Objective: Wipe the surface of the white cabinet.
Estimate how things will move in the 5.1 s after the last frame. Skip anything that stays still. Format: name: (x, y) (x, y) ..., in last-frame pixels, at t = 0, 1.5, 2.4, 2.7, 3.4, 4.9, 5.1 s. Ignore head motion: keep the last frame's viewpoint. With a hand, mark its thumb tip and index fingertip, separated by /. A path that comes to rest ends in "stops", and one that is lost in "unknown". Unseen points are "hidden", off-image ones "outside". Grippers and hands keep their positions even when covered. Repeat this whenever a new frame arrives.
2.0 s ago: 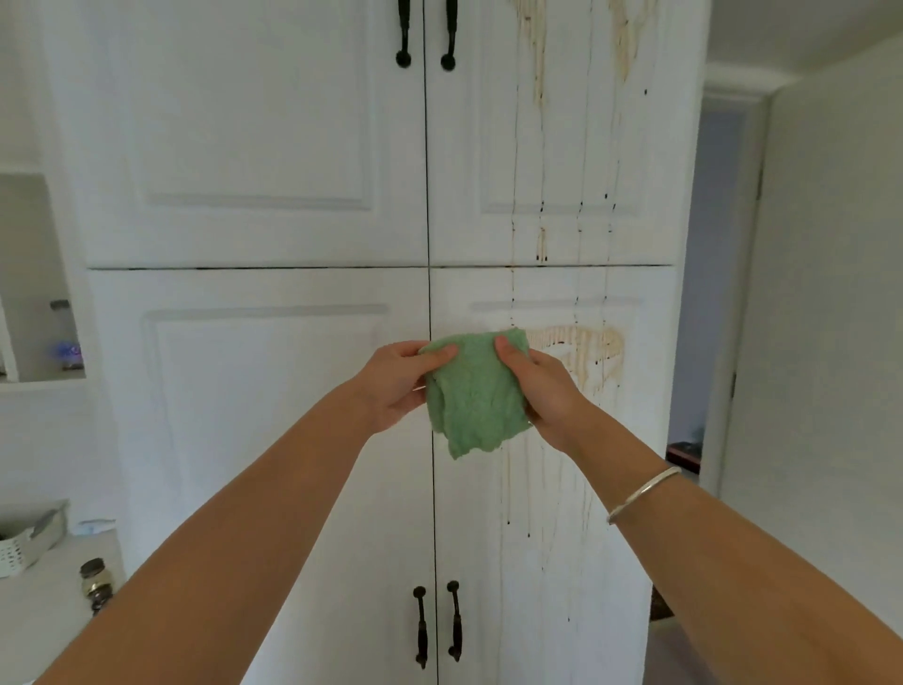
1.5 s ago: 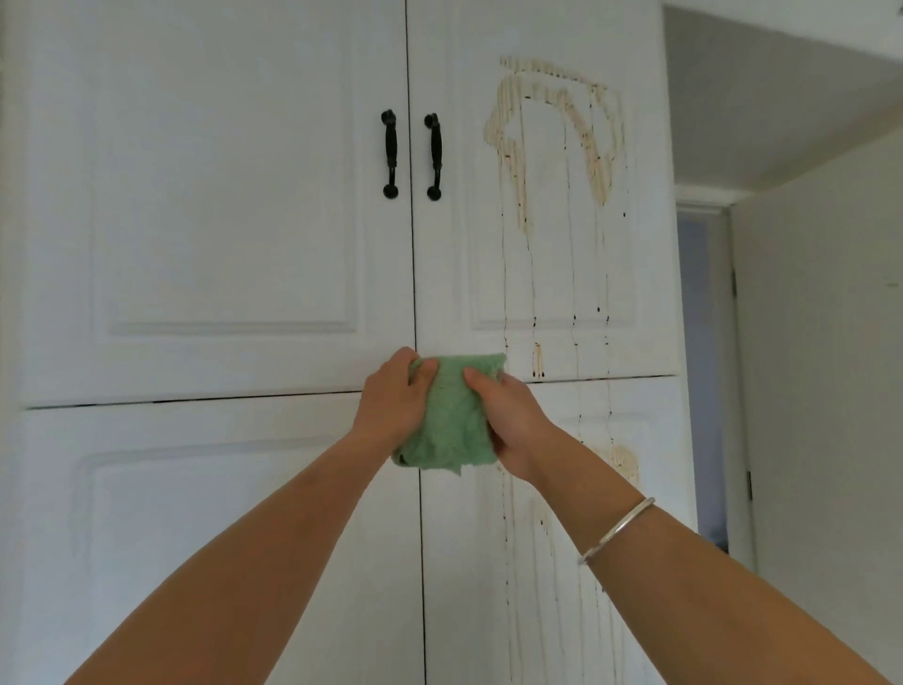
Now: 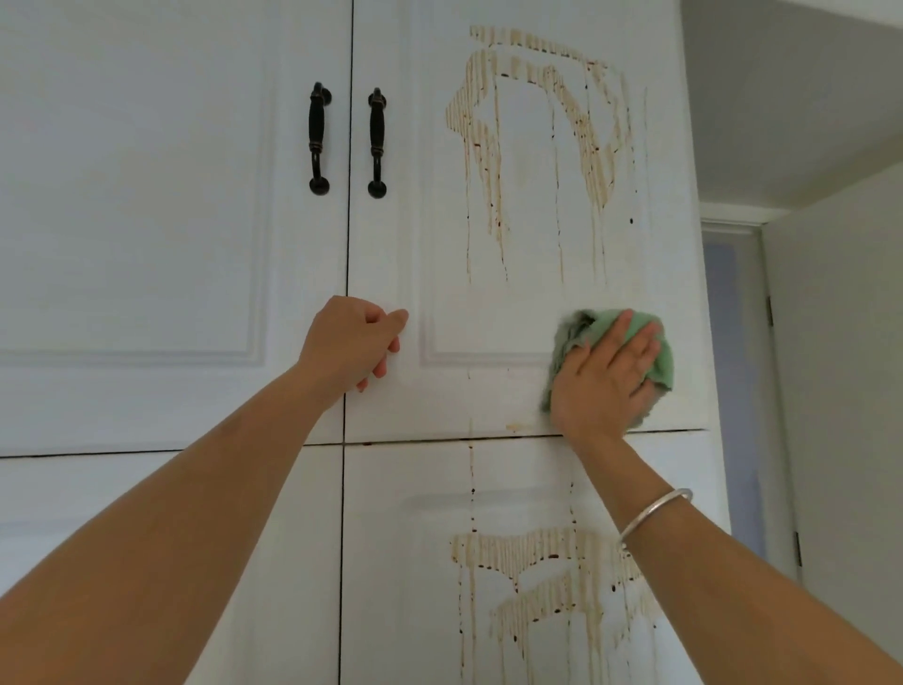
green cleaning cloth: (611, 363) (514, 400) (478, 401) (470, 334) (623, 235) (627, 172) (622, 120)
left hand: (401, 308)/(393, 350) (398, 312)/(392, 352) (398, 313)/(393, 353) (397, 287)/(397, 350) (431, 228)/(424, 281) (440, 148)/(441, 199) (438, 145)/(432, 195)
right hand: (586, 343)/(624, 318) (486, 427)/(478, 372) (443, 430)/(449, 364) (446, 371)/(422, 315) (591, 221)/(621, 181) (598, 168)/(626, 123) (595, 117)/(620, 73)

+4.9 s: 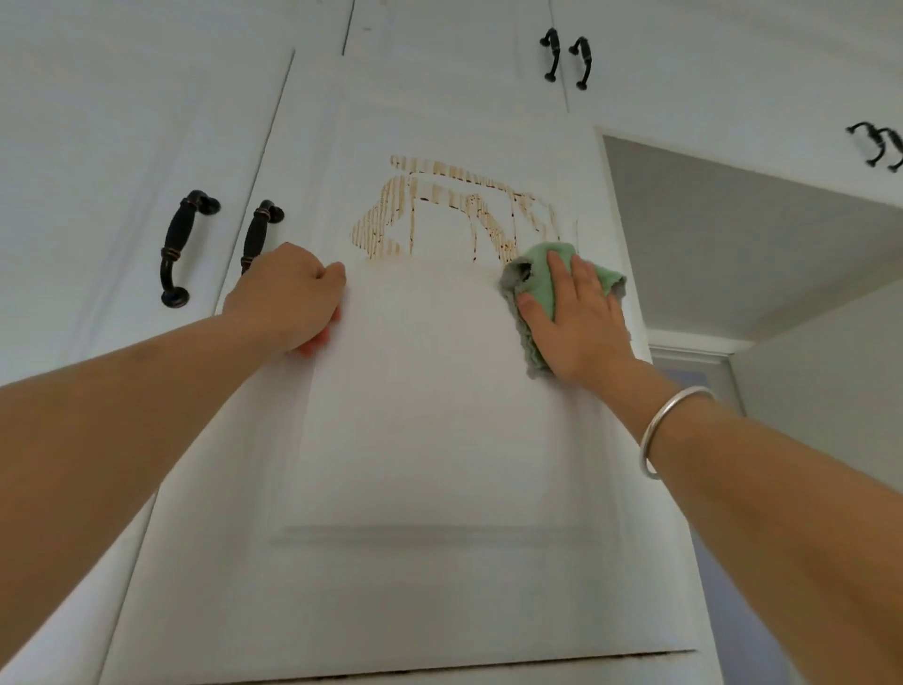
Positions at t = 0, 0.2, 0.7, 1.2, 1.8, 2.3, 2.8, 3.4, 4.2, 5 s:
green cleaning cloth: (560, 298) (554, 247) (421, 204) (438, 235) (355, 198) (406, 186) (467, 253) (429, 265) (551, 334) (486, 348)
left hand: (335, 262)/(334, 317) (334, 259)/(328, 313) (333, 263)/(322, 309) (330, 271)/(330, 314) (333, 267)/(321, 306) (336, 268)/(325, 309) (336, 288)/(320, 312) (341, 257)/(319, 308) (396, 308)/(382, 352) (402, 325)/(381, 373)
right hand: (527, 292)/(556, 249) (523, 242)/(548, 204) (383, 199)/(395, 156) (398, 247)/(408, 194) (320, 202)/(312, 155) (374, 173)/(375, 138) (435, 259)/(435, 214) (386, 279)/(399, 222) (512, 336)/(537, 290) (441, 368)/(456, 308)

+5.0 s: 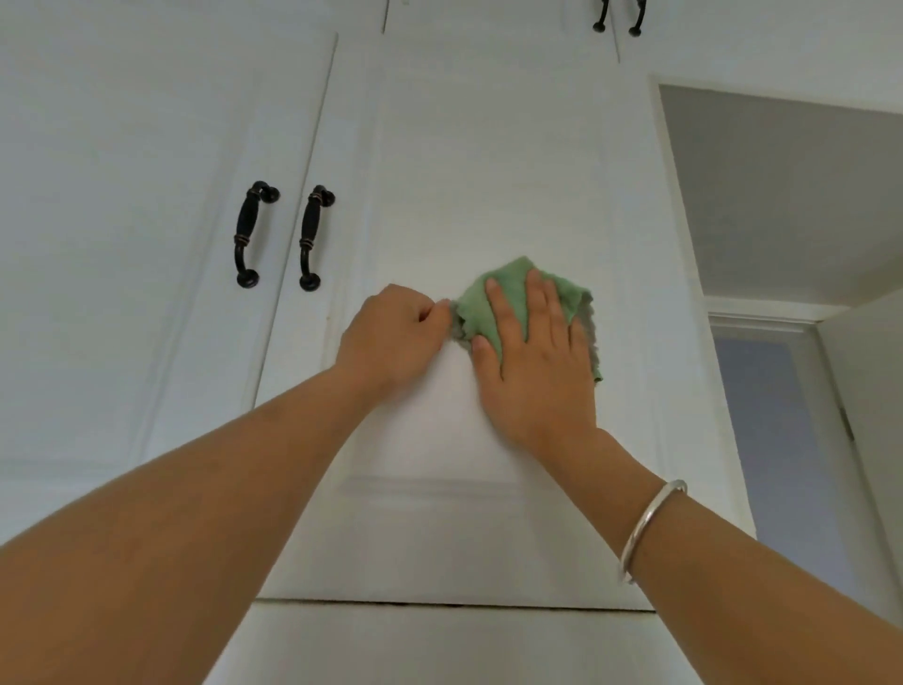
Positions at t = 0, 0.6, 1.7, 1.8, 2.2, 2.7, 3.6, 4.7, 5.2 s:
green cleaning cloth: (526, 315) (359, 324) (206, 536) (251, 461) (191, 404) (196, 355) (363, 492) (51, 389) (205, 336)
left hand: (444, 296)/(425, 341) (247, 347)/(232, 386) (194, 368)/(180, 403) (188, 370)/(177, 401) (97, 339)/(84, 369) (66, 382)/(46, 408) (272, 446)/(238, 490) (185, 533)/(134, 566) (207, 526)/(129, 571)
right hand: (482, 335)/(496, 277) (317, 356)/(305, 302) (189, 596)/(142, 533) (220, 510)/(192, 448) (143, 445)/(149, 381) (136, 383)/(155, 325) (306, 514)/(347, 438) outside/(7, 354) (170, 357)/(183, 295)

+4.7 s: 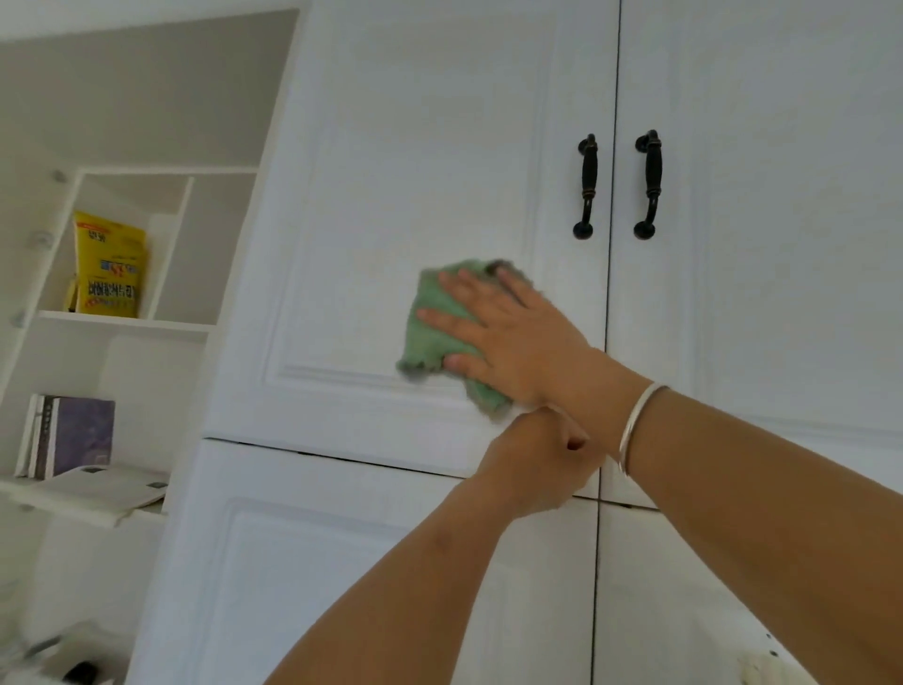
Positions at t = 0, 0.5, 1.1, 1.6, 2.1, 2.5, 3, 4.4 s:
green cleaning cloth: (466, 331) (568, 286) (664, 482) (828, 514) outside outside outside outside
left hand: (582, 449)/(571, 469) (592, 445)/(562, 473) (601, 487)/(564, 493) (680, 485)/(659, 502) (672, 475)/(658, 502) (672, 474)/(662, 506) (680, 474)/(667, 508) (675, 536)/(664, 567)
right hand: (453, 358)/(422, 303) (550, 305)/(538, 250) (639, 514)/(628, 445) (792, 554)/(764, 461) outside (869, 655)/(873, 559) outside/(599, 681) outside

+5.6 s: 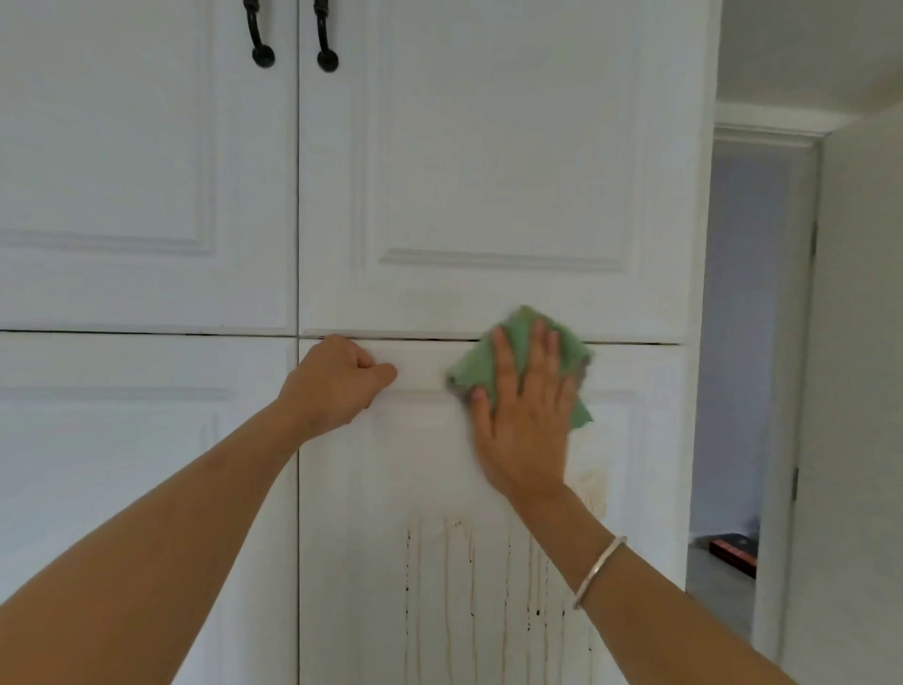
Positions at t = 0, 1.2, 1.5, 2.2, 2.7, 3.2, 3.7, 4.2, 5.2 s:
green cleaning cloth: (521, 369) (636, 379) (655, 391) (403, 509) (587, 483) (441, 530) (528, 464) (465, 429) (512, 454)
left hand: (384, 369)/(361, 397) (384, 366)/(363, 398) (384, 364)/(363, 398) (384, 367)/(364, 402) (384, 375)/(354, 402) (388, 405)/(367, 438) (392, 478)/(368, 511) stops
right hand: (480, 379)/(506, 327) (596, 377)/(628, 330) (640, 368)/(685, 346) (376, 545)/(373, 488) (550, 490)/(574, 443) (409, 568)/(405, 509) (490, 474)/(509, 422) (433, 455)/(416, 408) (484, 458)/(497, 412)

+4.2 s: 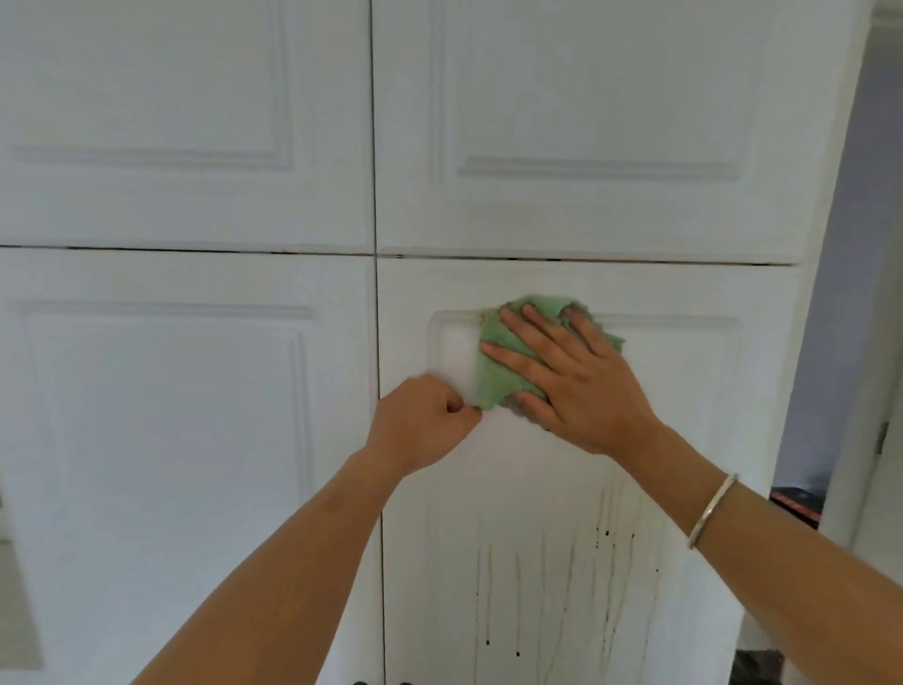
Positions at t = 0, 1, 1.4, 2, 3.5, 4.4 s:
green cleaning cloth: (543, 353) (591, 380) (544, 482) (567, 485) (469, 566) (536, 554)
right hand: (509, 378)/(492, 331) (561, 384)/(576, 337) (511, 503)/(510, 453) (533, 493)/(553, 443) (441, 589)/(439, 538) (507, 562)/(526, 510)

